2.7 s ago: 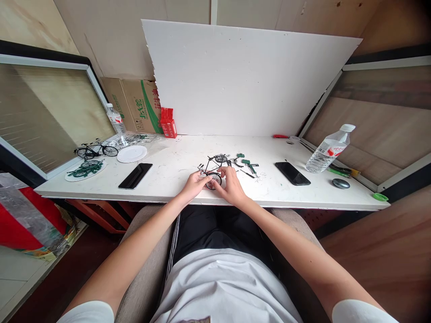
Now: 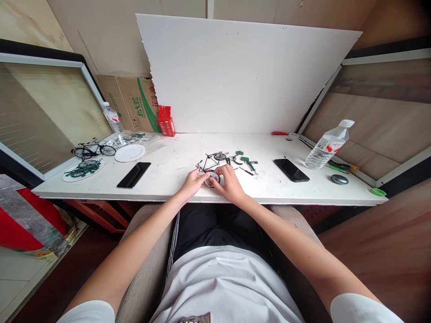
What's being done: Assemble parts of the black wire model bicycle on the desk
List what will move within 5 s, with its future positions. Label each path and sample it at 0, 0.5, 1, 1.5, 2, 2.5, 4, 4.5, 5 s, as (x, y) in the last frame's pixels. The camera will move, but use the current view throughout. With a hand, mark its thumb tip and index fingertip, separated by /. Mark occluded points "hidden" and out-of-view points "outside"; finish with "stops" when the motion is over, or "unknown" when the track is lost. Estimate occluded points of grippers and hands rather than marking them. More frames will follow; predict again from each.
right hand: (212, 178)/(214, 175) (212, 179)/(213, 177) (213, 180)/(212, 180) (213, 180)/(213, 181) (214, 180)/(213, 182) stops

